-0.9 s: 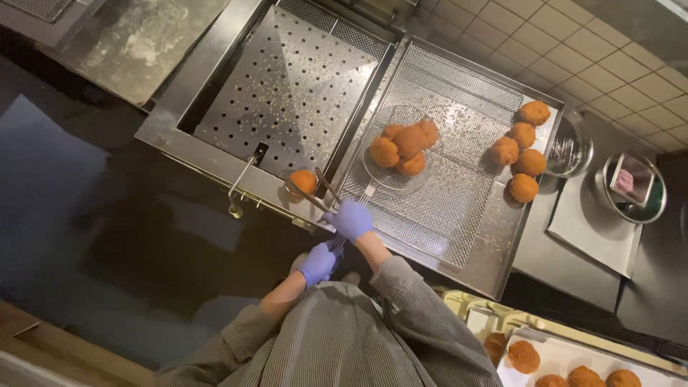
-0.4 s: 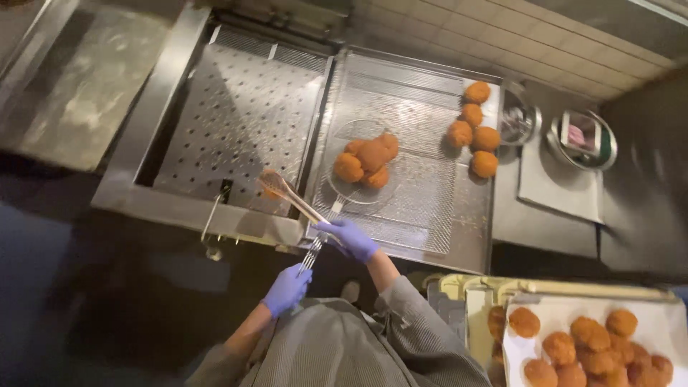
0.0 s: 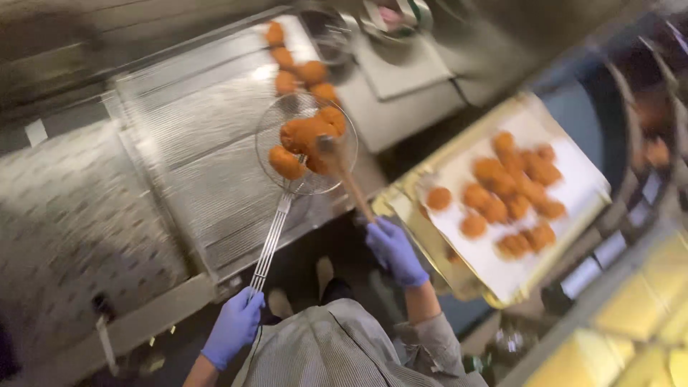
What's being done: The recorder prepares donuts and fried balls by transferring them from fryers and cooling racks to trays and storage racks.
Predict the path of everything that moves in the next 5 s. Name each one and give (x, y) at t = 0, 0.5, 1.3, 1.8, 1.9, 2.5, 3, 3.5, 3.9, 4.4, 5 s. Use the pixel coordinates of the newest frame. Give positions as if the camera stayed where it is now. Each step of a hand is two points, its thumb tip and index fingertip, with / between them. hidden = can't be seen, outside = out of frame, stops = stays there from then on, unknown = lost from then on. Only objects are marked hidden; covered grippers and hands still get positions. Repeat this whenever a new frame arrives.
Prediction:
wire mesh skimmer: (301, 161) (480, 159) (510, 96) (531, 87) (531, 78) (257, 49) (234, 99) (244, 125) (254, 125) (252, 129) (245, 132)
metal tongs: (348, 183) (542, 240) (567, 202) (578, 154) (569, 148) (554, 161) (339, 134) (326, 117) (304, 106) (297, 84) (290, 59)
bunch of fried balls: (306, 143) (508, 145) (524, 133) stops
fried ball: (326, 154) (565, 210) (577, 180) stops
fried ball: (282, 57) (282, 57) (282, 57) (282, 57) (282, 57) (282, 57) (282, 57) (282, 57) (282, 57) (272, 53) (255, 130)
fried ball: (286, 83) (286, 83) (286, 83) (286, 83) (286, 83) (286, 83) (286, 83) (236, 98) (241, 98) (239, 105) (229, 110)
fried ball: (312, 72) (312, 72) (312, 72) (312, 72) (312, 72) (312, 72) (312, 72) (307, 80) (284, 78) (255, 81) (246, 88)
fried ball: (324, 94) (324, 94) (324, 94) (324, 94) (324, 94) (324, 94) (322, 107) (262, 106) (270, 108) (267, 113) (260, 115)
left hand: (261, 296)/(261, 308) (400, 235)/(396, 245) (446, 156)/(437, 159) (458, 151)/(449, 154) (456, 153)/(446, 157) (289, 205)/(291, 209) (250, 210)/(256, 215) (266, 235)/(273, 240) (267, 233)/(276, 241) (276, 235)/(284, 241) (279, 236)/(286, 241)
right hand: (371, 228)/(365, 230) (531, 270)/(521, 270) (559, 220)/(559, 232) (573, 169)/(572, 182) (564, 163)/(566, 178) (553, 185)/(546, 191) (346, 149)/(342, 159) (336, 132)/(329, 144) (321, 120)/(318, 130) (309, 94)/(317, 103) (297, 75)/(316, 71)

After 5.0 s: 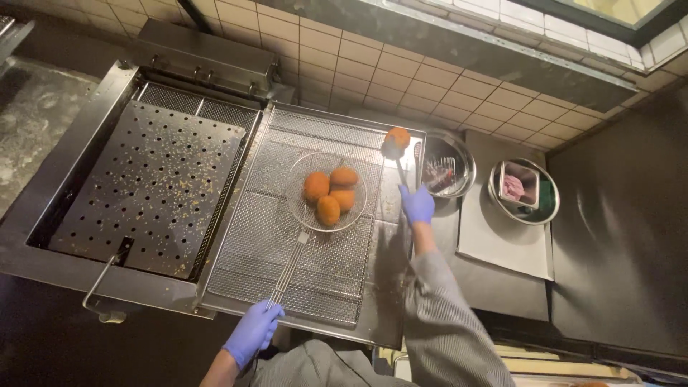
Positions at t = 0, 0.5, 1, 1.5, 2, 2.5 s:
wire mesh skimmer: (321, 203) (326, 216) (469, 326) outside (513, 357) outside
metal tongs: (403, 170) (403, 183) outside outside outside outside
fried ball: (398, 139) (466, 266) outside outside outside hidden
fried ball: (328, 210) (330, 226) (465, 340) outside outside hidden
fried ball: (316, 187) (323, 200) (496, 325) outside hidden hidden
fried ball: (344, 177) (352, 196) (529, 352) hidden hidden hidden
fried ball: (343, 199) (346, 218) (487, 345) outside outside hidden
left hand: (279, 308)/(280, 316) (255, 321)/(254, 333) (331, 349)/(322, 357) outside outside outside
right hand: (399, 185)/(418, 192) (406, 201)/(397, 208) outside outside outside outside

